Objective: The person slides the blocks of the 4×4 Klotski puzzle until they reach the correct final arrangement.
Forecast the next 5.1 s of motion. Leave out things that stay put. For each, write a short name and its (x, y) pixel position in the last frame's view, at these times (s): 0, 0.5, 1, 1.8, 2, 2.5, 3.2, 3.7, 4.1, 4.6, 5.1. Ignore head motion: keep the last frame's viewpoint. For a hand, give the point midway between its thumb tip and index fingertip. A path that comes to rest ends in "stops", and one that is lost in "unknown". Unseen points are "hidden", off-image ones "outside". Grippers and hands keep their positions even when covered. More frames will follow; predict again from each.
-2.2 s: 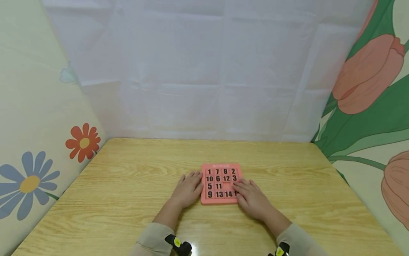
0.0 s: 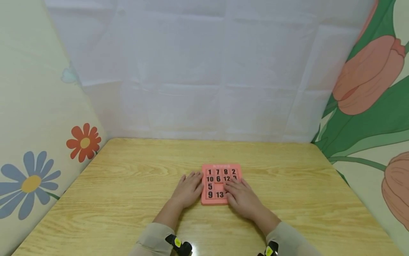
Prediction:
right hand: (211, 188) (203, 184) (204, 187) (205, 189) (204, 184) unknown

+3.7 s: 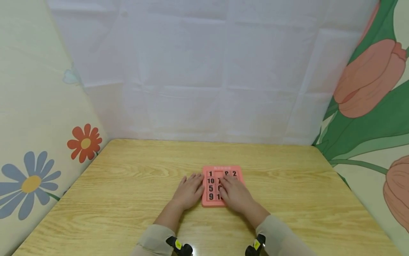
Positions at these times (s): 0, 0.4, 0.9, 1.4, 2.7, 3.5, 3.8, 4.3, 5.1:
right hand: (207, 182) (204, 180) (207, 177) (202, 179) (215, 178) (222, 180) stops

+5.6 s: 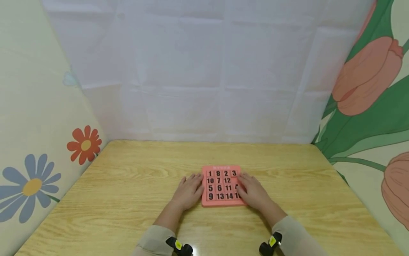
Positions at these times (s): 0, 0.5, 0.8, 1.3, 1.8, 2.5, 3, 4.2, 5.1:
pink number 6 tile: (220, 188) (220, 188) (220, 188) (220, 188) (221, 188) (229, 188) hidden hidden hidden
right hand: (223, 181) (222, 191) (222, 188) (220, 183) (206, 190) (212, 191) (212, 187) (203, 183) (208, 182)

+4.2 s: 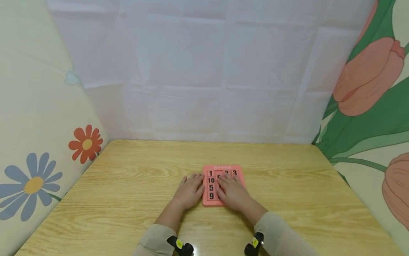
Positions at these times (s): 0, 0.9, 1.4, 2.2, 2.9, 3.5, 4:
right hand: (203, 182) (208, 182) (219, 177) (210, 178) (223, 180) (220, 181) unknown

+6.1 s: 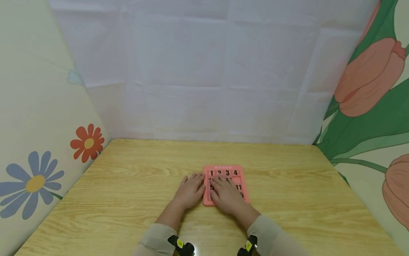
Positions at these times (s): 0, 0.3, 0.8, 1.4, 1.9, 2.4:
pink number 10 tile: (212, 180) (215, 180) (220, 180) (221, 180) (221, 180) hidden
right hand: (197, 184) (200, 184) (206, 184) (202, 190) (198, 191) unknown

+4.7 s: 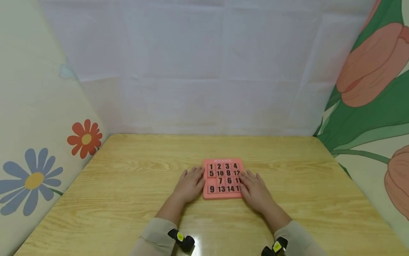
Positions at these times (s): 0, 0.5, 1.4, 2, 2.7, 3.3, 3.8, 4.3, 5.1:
pink number 7 tile: (220, 181) (220, 181) (220, 181) (220, 181) (220, 181) (221, 181) (216, 181) (212, 182) (212, 181)
right hand: (226, 178) (226, 179) (204, 194) (200, 194) (199, 194) (202, 189) (201, 188) (197, 187) (212, 185)

